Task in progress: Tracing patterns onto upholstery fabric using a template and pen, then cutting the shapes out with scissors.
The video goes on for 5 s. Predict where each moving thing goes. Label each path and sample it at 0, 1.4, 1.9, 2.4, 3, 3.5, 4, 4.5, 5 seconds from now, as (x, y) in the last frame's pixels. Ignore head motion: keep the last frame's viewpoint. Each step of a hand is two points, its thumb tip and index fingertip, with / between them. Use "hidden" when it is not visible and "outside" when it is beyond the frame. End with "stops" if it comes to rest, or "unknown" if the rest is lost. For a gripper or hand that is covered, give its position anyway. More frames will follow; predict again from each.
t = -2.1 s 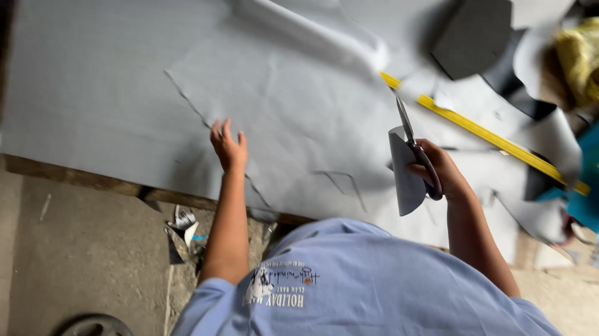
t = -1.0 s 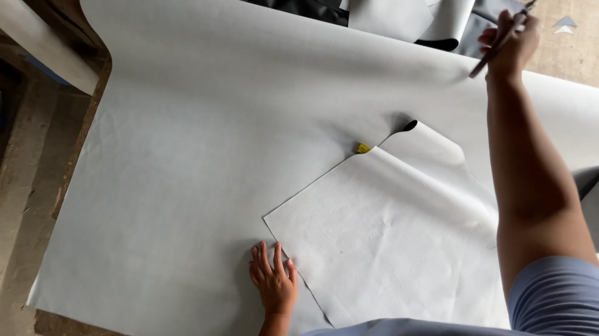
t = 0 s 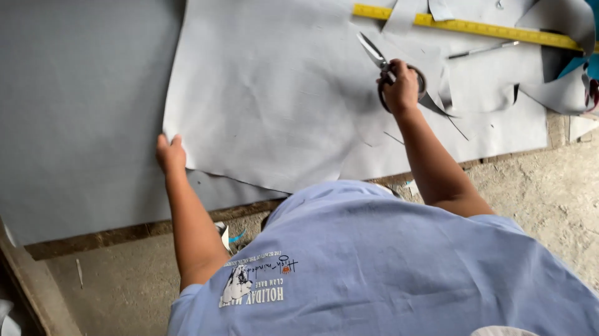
dark-handled scissors: (387, 69) outside hidden hidden (524, 16) stops
large grey fabric sheet: (267, 98) (317, 106) (317, 131) (318, 122) (284, 120) (241, 119) (235, 174) stops
black pattern template: outside outside outside outside outside (346, 46) (280, 130) (300, 137) (307, 137)
left hand: (177, 132)/(171, 134) (272, 170)/(254, 186) (269, 194)/(241, 207) (253, 192)/(231, 186) (209, 186)/(192, 177) (148, 159)/(136, 147) (261, 157)/(255, 151) (271, 161)/(267, 149) (272, 154)/(268, 145)
right hand: (381, 74)/(391, 60) outside outside outside outside unknown

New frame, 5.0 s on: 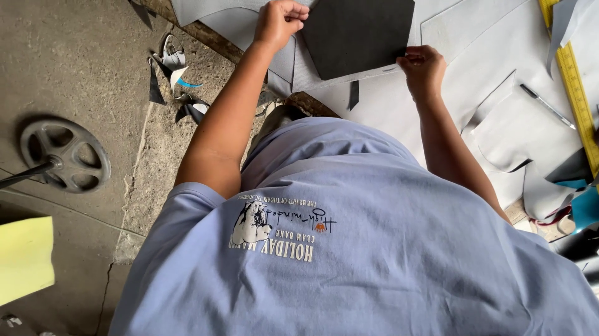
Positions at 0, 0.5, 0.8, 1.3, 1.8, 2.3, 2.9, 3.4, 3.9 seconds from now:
black pattern template: (358, 33) (357, 38) (356, 38) (353, 36) (358, 34) (343, 31) (344, 30) (356, 15) (344, 45)
ballpoint pen: (548, 106) (548, 106) (548, 106) (548, 106) (548, 106) (548, 106) (544, 26) (302, 52) (279, 13)
left hand: (302, 24)/(308, 11) (304, 31)/(310, 16) (303, 29)/(308, 15) (302, 30)/(307, 16) (319, 31)/(339, 24) (350, 61)/(364, 46) (357, 65)/(368, 42) (363, 72)/(373, 50) (364, 66)/(373, 49)
right hand: (398, 58)/(405, 50) (397, 63)/(402, 56) (396, 63)/(402, 59) (395, 63)/(399, 59) (396, 65)/(400, 59) (504, 81)/(506, 59) (533, 40)/(538, 48) (298, 64)/(302, 73) (281, 13)/(287, 22)

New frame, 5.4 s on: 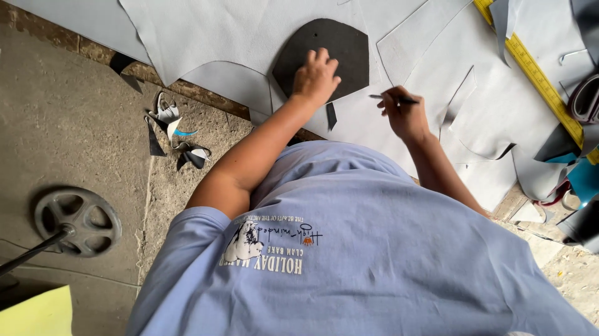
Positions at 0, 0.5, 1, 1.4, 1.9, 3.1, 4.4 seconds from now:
black pattern template: (323, 61) (322, 63) (331, 61) outside outside outside outside
ballpoint pen: (395, 99) (373, 72) (385, 56) outside outside (308, 24) outside
left hand: (340, 79)/(334, 69) (308, 65)/(292, 33) (291, 75)/(281, 60) (245, 12)/outside (257, 28)/outside (271, 32)/(281, 2) (276, 42)/outside
right hand: (385, 94)/(383, 100) (355, 77)/(365, 72) (354, 67)/(373, 56) outside outside (289, 22)/(287, 28) outside

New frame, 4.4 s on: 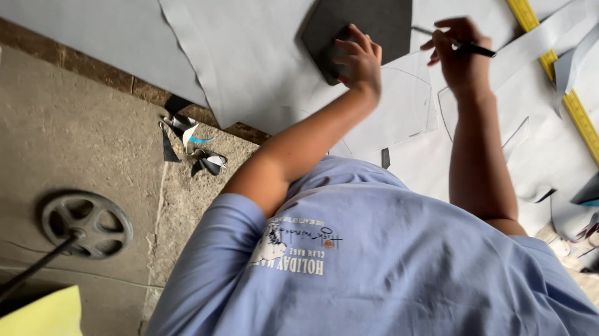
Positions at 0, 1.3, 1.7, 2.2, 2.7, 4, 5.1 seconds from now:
dark-handled scissors: outside outside outside outside outside outside (379, 195)
large grey fabric sheet: (276, 58) (276, 58) (276, 58) (276, 58) (276, 58) (327, 94) (331, 110)
black pattern template: (358, 28) (356, 24) (355, 26) (396, 22) (560, 111) stops
ballpoint pen: (454, 42) outside (432, 13) (477, 34) (554, 157) stops
left hand: (337, 78)/(366, 36) (342, 78)/(366, 38) (354, 61)/(362, 44) (333, 109)/(333, 91) (352, 161)/(350, 139) (320, 161)/(314, 152) (341, 155)/(338, 145)
right hand: (436, 33)/(434, 27) outside (419, 7)/(419, 5) (468, 23)/(484, 19) (539, 160)/(561, 135) outside (364, 193)/(364, 194)

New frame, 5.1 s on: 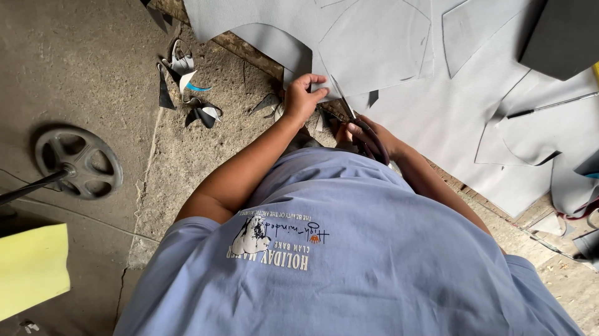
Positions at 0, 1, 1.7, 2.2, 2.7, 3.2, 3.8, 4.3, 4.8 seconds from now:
dark-handled scissors: (356, 119) (332, 93) (418, 126) (420, 120) (419, 111) (423, 98) (451, 75) (449, 73) (443, 59)
large grey fabric sheet: (318, 23) (312, 15) (299, 15) (299, 10) (303, 21) (296, 25) (320, 39) stops
left hand: (328, 89)/(325, 78) (317, 96)/(317, 86) (404, 95)/(409, 76) (403, 84)/(404, 87) (404, 98)/(399, 101) (397, 99)/(407, 88) (402, 97)/(420, 76) stops
right hand: (343, 123)/(345, 130) (327, 93)/(333, 101) (413, 119)/(402, 131) (412, 111)/(402, 127) (411, 97)/(403, 111) (417, 87)/(410, 101) (437, 83)/(444, 86) (436, 81)/(443, 84) (430, 69)/(436, 69)

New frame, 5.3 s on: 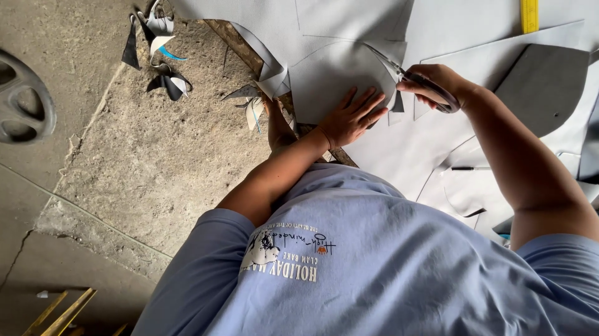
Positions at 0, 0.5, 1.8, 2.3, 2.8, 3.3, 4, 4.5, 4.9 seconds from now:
dark-handled scissors: (408, 77) (399, 48) (329, 41) (291, 47) (405, 125) (337, 119) (331, 120) (352, 115) (360, 122)
large grey fabric sheet: (295, 28) (276, 15) outside outside stops
curved grey and black fabric piece: hidden hidden hidden (351, 92) (313, 54) (308, 28) (331, 29) (334, 32) (347, 42)
left hand: (373, 121)/(388, 109) (373, 124)/(388, 110) (374, 130)/(389, 115) (376, 134)/(391, 125) (287, 90)/(302, 54) (276, 1)/outside (313, 52)/(303, 21) (324, 54)/outside (334, 66)/outside
right hand: (395, 87)/(409, 92) (394, 67)/(397, 62) (322, 63)/(340, 53) (284, 66)/(296, 59) (397, 135)/(394, 131) (320, 122)/(337, 130) (315, 120)/(331, 130) (341, 125)/(338, 104) (341, 132)/(347, 110)

